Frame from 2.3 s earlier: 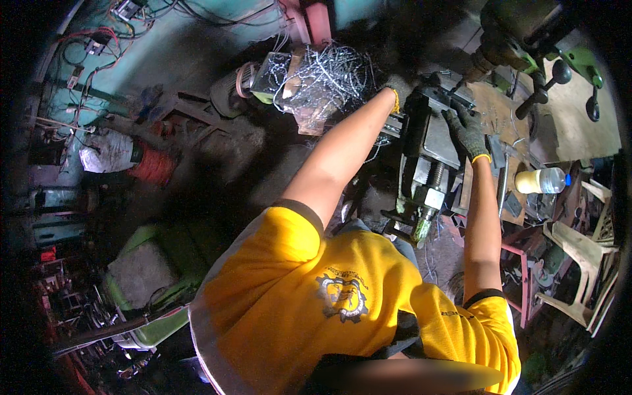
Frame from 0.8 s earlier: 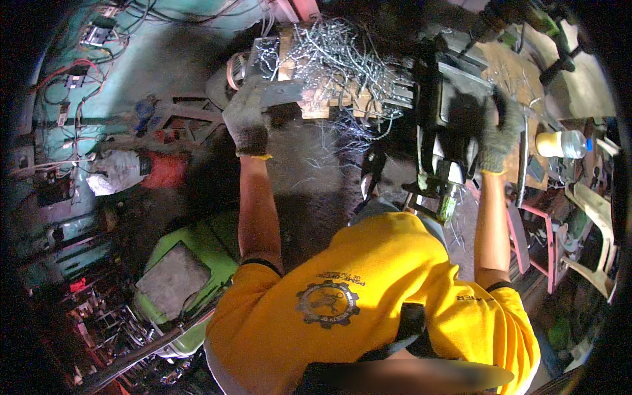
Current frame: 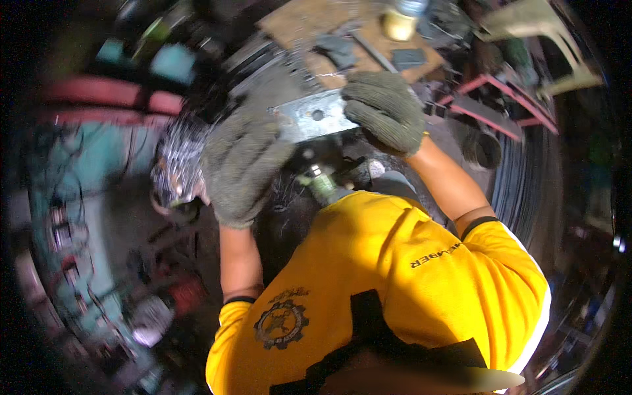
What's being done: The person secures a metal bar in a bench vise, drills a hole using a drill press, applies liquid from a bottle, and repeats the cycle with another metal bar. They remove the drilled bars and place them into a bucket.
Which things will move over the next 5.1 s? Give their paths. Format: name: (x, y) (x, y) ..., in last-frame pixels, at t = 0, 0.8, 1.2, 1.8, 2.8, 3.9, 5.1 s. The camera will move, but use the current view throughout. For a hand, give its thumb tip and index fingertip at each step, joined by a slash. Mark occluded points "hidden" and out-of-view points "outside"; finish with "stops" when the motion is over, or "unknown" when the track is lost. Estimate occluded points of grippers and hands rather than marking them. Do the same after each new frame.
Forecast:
flat metal bar with drilled hole: (316, 116) hidden hidden hidden (528, 140) (420, 61) hidden
plain flat metal bar: (336, 47) (336, 47) (336, 47) (336, 47) (336, 47) (336, 47) (279, 50)
left hand: (277, 164)/(277, 141) (374, 108)/(381, 96) (426, 157)/(427, 146) (455, 151)/(450, 148) (515, 135)/(510, 133) (399, 76)/(390, 71) (247, 137)/(241, 131)
right hand: (353, 126)/(344, 111) (442, 172)/(446, 170) (436, 169)/(434, 167) (475, 168)/(473, 168) (530, 151)/(514, 137) (425, 64)/(414, 51) (283, 51)/(287, 40)

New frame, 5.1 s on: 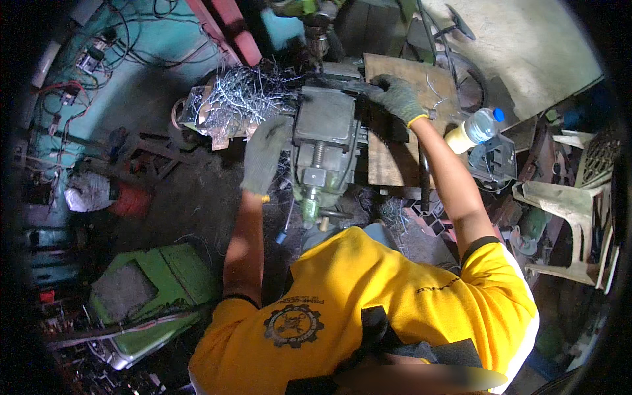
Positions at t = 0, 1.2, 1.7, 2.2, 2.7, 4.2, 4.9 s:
plain flat metal bar: (363, 89) (332, 86) stops
left hand: (290, 130)/(288, 122) (318, 93)/(314, 81) (317, 84)/(311, 77) (308, 93)/(307, 89) (314, 93)/(317, 85) (312, 91)/(316, 83) (316, 99)/(319, 93)
right hand: (366, 92)/(375, 86) (348, 91)/(356, 93) (349, 88)/(353, 92) (345, 94)/(352, 95) (348, 96)/(352, 95) (350, 95)/(354, 91) (350, 89)/(353, 92)

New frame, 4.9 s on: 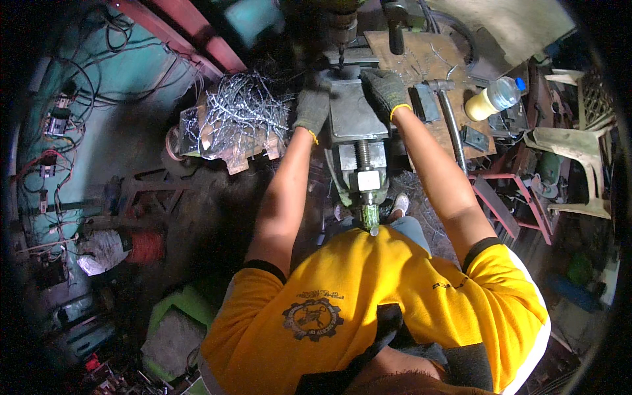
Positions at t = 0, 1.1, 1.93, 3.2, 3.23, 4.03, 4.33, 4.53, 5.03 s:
left hand: (325, 90)/(325, 83) (315, 86)/(310, 79) (307, 83)/(307, 74) (307, 90)/(308, 78) (306, 91)/(308, 80) (310, 85)/(309, 76) (310, 86)/(312, 74) (313, 85)/(310, 73) (315, 81)/(314, 72)

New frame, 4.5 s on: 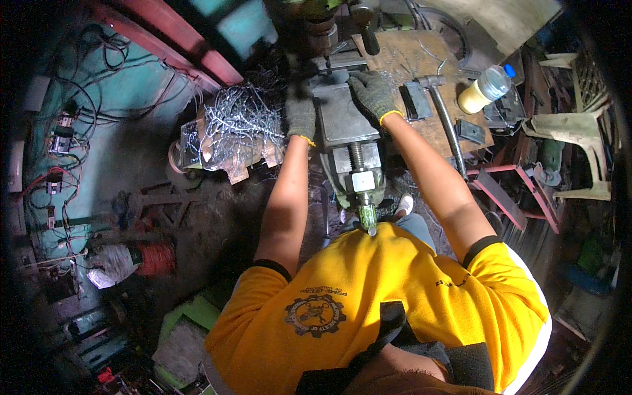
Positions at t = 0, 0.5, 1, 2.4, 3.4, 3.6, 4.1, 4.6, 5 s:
plain flat metal bar: (330, 78) (330, 78) (330, 79) (331, 79) (299, 90) (333, 107) (340, 62) (338, 62) (338, 76)
left hand: (306, 92)/(303, 80) (308, 88)/(307, 79) (310, 90)/(309, 77) (308, 85)/(301, 77) (296, 108)/(293, 97) (331, 135)/(333, 132) (308, 89)/(301, 77) (307, 87)/(302, 78) (310, 88)/(306, 78)
right hand: (349, 80)/(352, 75) (349, 80)/(354, 74) (352, 79)/(354, 73) (353, 89)/(351, 80) (309, 114)/(311, 109) (351, 104)/(349, 96) (349, 60)/(348, 57) (357, 61)/(371, 57) (359, 76)/(361, 74)

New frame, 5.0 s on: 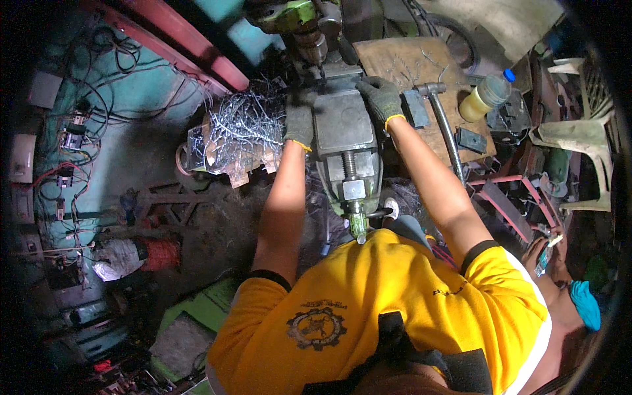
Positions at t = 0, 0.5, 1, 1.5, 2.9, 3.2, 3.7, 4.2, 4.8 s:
right hand: (358, 85)/(362, 82) (362, 81)/(366, 81) (360, 85)/(363, 81) (355, 97)/(360, 94) (343, 84)/(350, 86) (340, 80)/(346, 79) (343, 82)/(348, 83) stops

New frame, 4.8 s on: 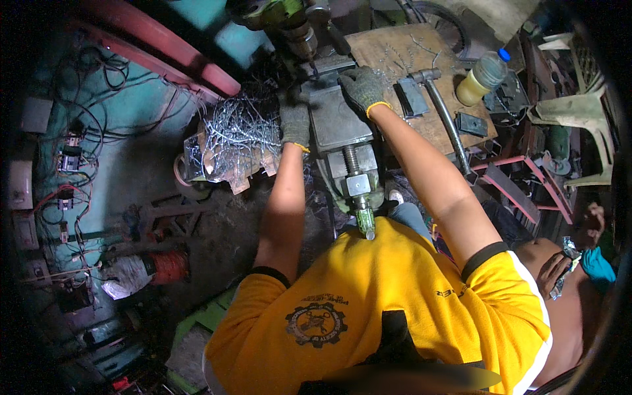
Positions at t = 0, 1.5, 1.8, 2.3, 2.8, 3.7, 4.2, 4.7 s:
hammer with steel handle: (444, 117) (444, 117) (444, 117) (439, 111) (434, 107) (433, 106) (442, 113) (465, 119)
metal vise crank handle: hidden hidden hidden hidden (354, 240) (388, 209) (388, 209) (387, 220)
left hand: (300, 89)/(304, 81) (299, 171)/(300, 169) (359, 221)/(362, 214) (323, 214)/(331, 208) (309, 228)/(310, 223) (451, 238)/(447, 232) (454, 231)/(448, 227) (465, 207)/(458, 201)
right hand: (338, 77)/(343, 75) (386, 67)/(392, 62) (461, 142)/(466, 140) (458, 158)/(465, 152) (448, 147)/(457, 138) (445, 150)/(455, 141) (454, 155)/(462, 148) (469, 177)/(476, 165)

